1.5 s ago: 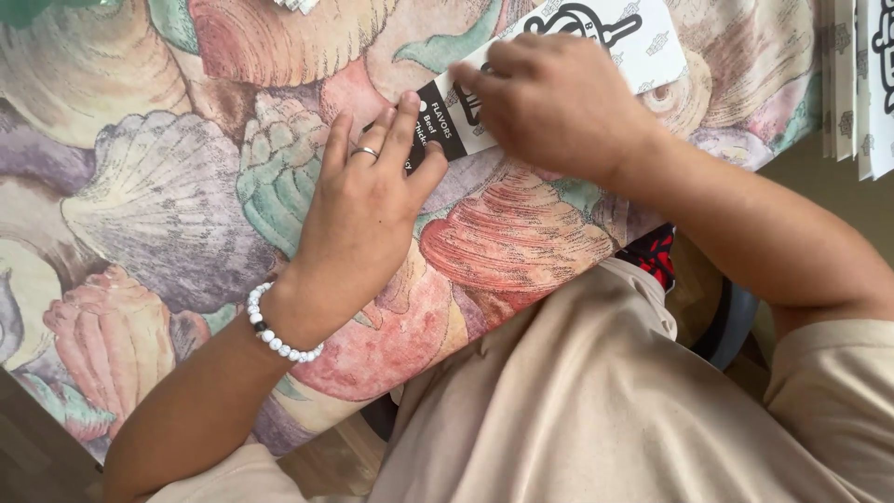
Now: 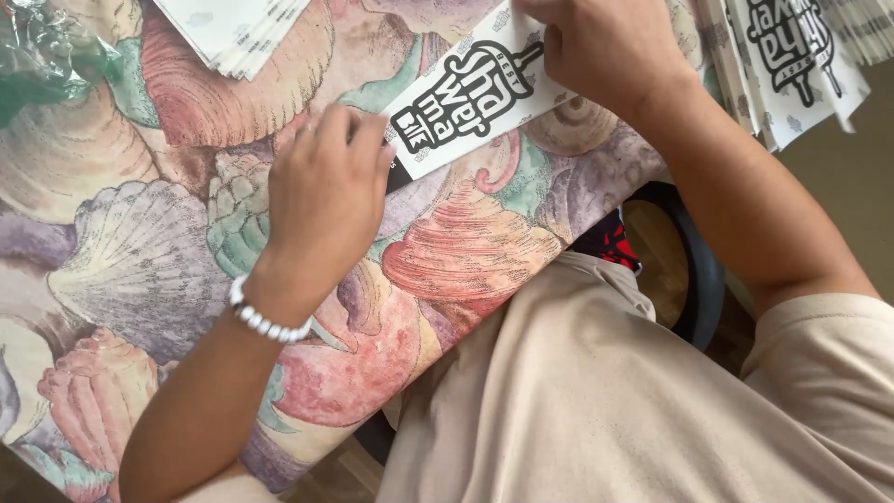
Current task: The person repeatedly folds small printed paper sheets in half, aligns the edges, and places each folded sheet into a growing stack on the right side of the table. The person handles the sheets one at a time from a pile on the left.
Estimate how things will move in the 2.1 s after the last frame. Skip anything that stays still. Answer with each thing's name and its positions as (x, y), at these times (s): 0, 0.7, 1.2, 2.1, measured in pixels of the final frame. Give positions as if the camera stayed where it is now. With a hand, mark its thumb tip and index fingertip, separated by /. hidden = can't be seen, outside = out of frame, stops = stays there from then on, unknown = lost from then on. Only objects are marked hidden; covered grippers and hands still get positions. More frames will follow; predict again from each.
white printed shawarma paper wrapper: (468, 95) (471, 122) (512, 98) (785, 103)
left hand: (387, 154)/(379, 129) (407, 131)/(406, 122) (412, 102)/(404, 116) (379, 2)/(364, 31)
right hand: (572, 22)/(547, 34) (430, 162)/(426, 116) (787, 33)/outside outside

